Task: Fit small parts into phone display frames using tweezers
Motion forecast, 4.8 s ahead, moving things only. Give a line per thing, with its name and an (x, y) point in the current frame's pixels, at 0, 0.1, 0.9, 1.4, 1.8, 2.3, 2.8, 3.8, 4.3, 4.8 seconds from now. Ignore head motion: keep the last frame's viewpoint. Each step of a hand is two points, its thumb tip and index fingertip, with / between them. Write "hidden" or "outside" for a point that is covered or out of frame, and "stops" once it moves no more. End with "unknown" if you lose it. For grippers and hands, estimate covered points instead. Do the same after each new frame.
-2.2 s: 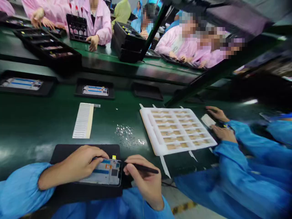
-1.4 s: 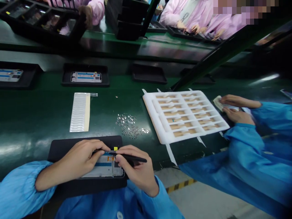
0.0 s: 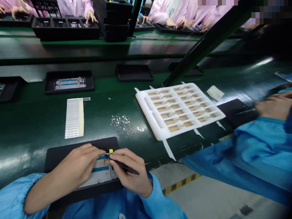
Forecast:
black tweezers: (123, 165) (122, 165) (149, 150) (150, 149) (141, 162) (132, 174) (120, 170) (137, 169) (141, 174) (135, 161)
phone display frame with blue strips: (97, 171) (96, 170) (100, 169) (100, 169) (100, 169) (100, 169) (97, 170) (103, 167) (103, 155) (122, 72)
left hand: (99, 156)/(107, 154) (95, 158)/(102, 152) (87, 99)/(86, 100) (83, 100)/(82, 99) (100, 161)/(97, 164) (101, 164)/(102, 160) (86, 167)/(96, 161) (93, 166)/(102, 157) (92, 159)/(96, 146) (123, 73)/(113, 70)
right hand: (114, 161)/(108, 158) (113, 161)/(107, 159) (140, 145)/(135, 145) (145, 145)/(137, 145) (131, 157)/(125, 158) (120, 164)/(117, 166) (123, 158)/(113, 155) (132, 155)/(127, 151) (134, 155)/(134, 160) (134, 148)/(135, 155)

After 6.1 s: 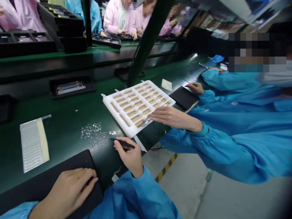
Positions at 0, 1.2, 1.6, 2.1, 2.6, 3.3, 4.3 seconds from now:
black tweezers: (124, 144) (127, 142) (129, 144) (126, 143) (127, 144) (92, 175) (95, 173)
phone display frame with blue strips: (146, 120) (146, 120) (151, 111) (156, 105) (76, 184) (75, 194) (76, 192)
left hand: (94, 178)/(96, 179) (119, 166)/(112, 172) (154, 114)/(151, 109) (152, 101)/(154, 99) (66, 177)/(78, 166) (71, 178)/(82, 173) (75, 177)/(81, 176)
right hand: (116, 141)/(116, 139) (120, 139)/(117, 139) (119, 141)/(117, 140) (118, 141)/(116, 140) (118, 143)/(115, 144) (81, 179)/(77, 181) (85, 175)/(81, 176)

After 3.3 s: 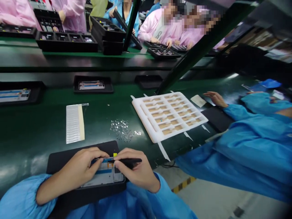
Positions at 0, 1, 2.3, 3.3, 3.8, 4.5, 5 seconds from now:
black tweezers: (126, 160) (128, 159) (130, 164) (150, 149) (151, 148) (138, 172) (131, 173)
phone display frame with blue strips: (103, 172) (105, 171) (106, 171) stops
left hand: (104, 158)/(111, 157) (106, 158)/(110, 160) (102, 160)/(107, 156) (88, 104)/(83, 106) (87, 104)/(85, 104) (111, 166)/(114, 169) (107, 166)/(110, 157)
right hand: (116, 160)/(112, 161) (118, 158)/(116, 158) (119, 161)/(116, 161) (143, 144)/(139, 144) (144, 143)/(140, 143) (127, 167)/(124, 165) (127, 162)/(121, 162)

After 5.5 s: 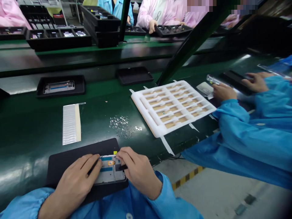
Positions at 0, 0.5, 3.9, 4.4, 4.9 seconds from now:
black tweezers: (123, 167) (120, 169) hidden (143, 136) (144, 137)
phone display frame with blue strips: (107, 170) (106, 170) (108, 79) stops

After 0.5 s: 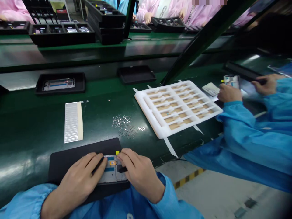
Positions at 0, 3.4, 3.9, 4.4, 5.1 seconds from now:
black tweezers: (123, 170) hidden (147, 136) (148, 138) (138, 141)
phone display frame with blue strips: (108, 170) (111, 77) stops

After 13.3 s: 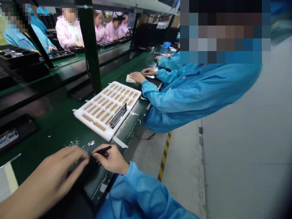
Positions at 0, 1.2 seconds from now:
phone display frame with blue strips: (118, 116) (59, 202)

